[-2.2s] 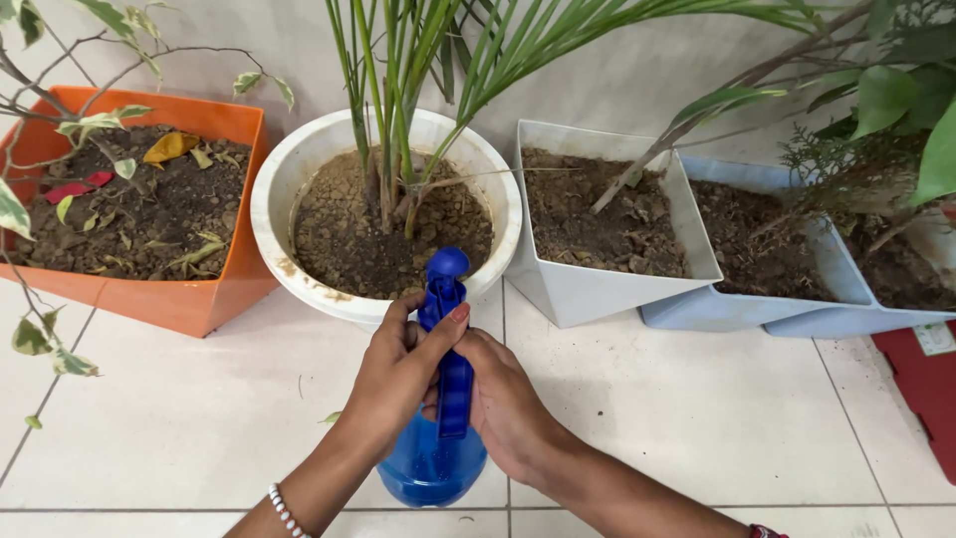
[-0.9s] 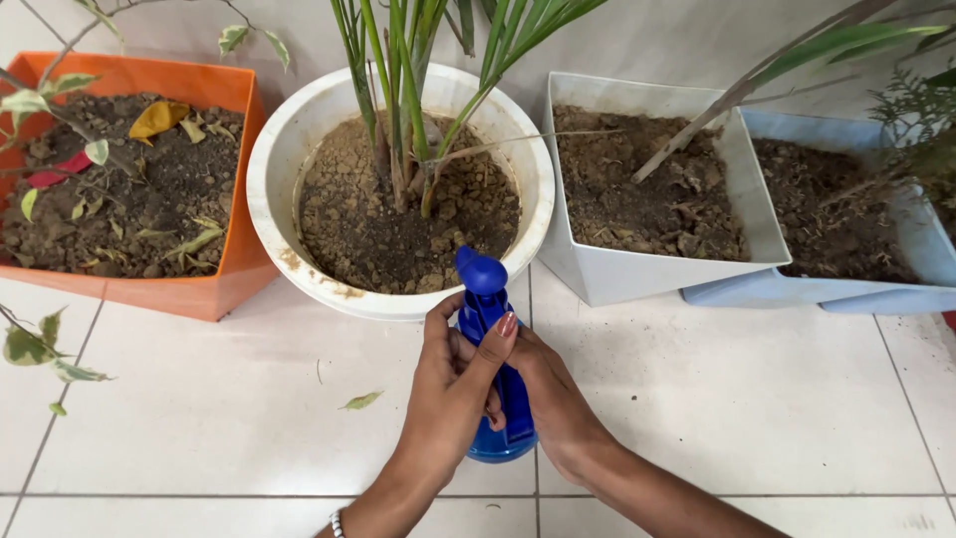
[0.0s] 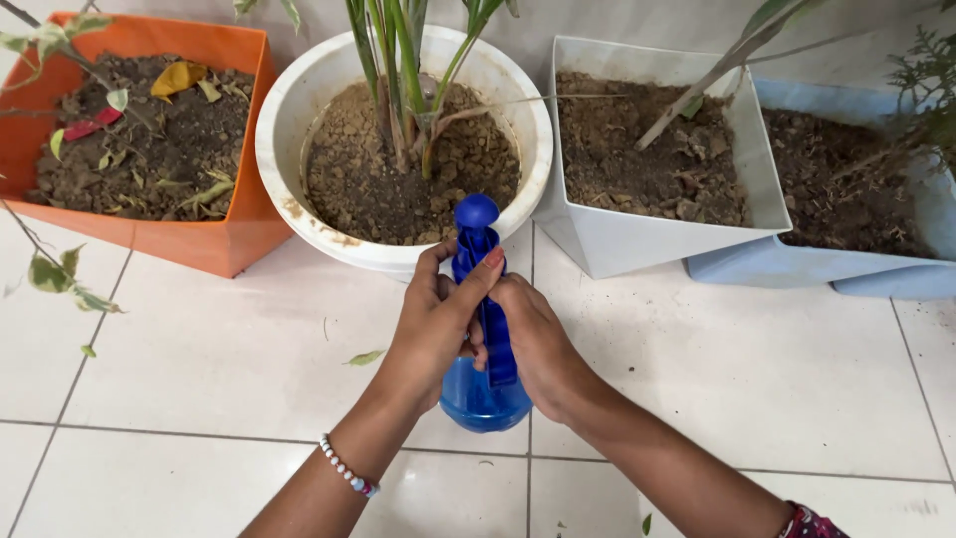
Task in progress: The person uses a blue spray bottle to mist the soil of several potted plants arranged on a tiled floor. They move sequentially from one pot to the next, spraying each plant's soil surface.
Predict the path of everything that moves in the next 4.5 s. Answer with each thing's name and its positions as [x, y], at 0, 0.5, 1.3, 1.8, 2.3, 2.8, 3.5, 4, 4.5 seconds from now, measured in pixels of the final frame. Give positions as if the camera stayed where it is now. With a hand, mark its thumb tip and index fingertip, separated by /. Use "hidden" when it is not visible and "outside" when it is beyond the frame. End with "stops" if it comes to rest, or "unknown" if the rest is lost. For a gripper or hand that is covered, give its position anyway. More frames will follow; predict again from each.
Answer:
left hand: [495, 253]/[467, 249] [497, 260]/[468, 254] [504, 269]/[471, 249] [503, 272]/[472, 252] [505, 274]/[469, 257] [498, 271]/[470, 256] stops
right hand: [499, 274]/[481, 307] [498, 275]/[475, 305] [495, 284]/[466, 297] [498, 282]/[466, 300] [507, 281]/[457, 290] [497, 286]/[449, 297] [498, 285]/[453, 298] [493, 282]/[451, 301] [490, 285]/[456, 306]

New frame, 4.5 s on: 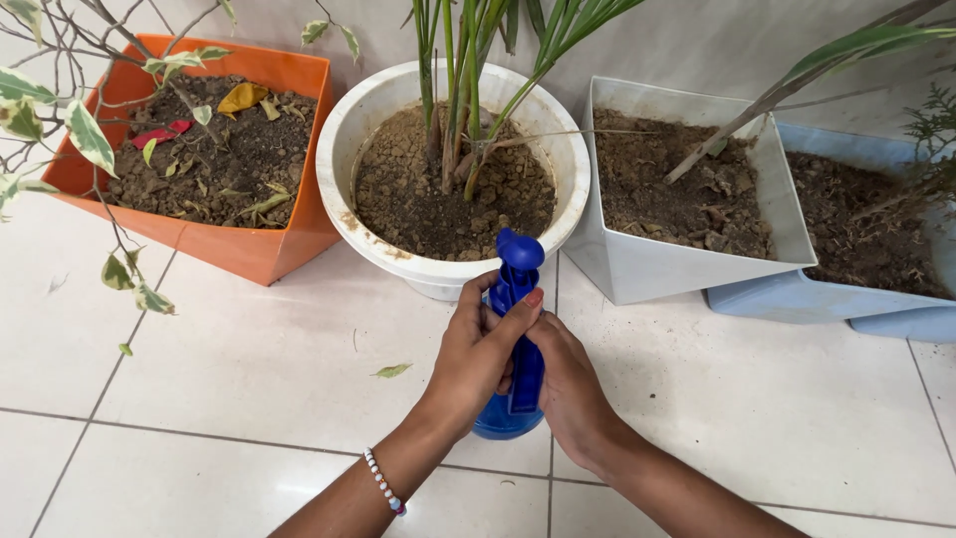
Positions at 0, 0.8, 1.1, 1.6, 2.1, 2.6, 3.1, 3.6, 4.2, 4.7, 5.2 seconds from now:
left hand: [535, 298]/[508, 280] [525, 295]/[492, 283] stops

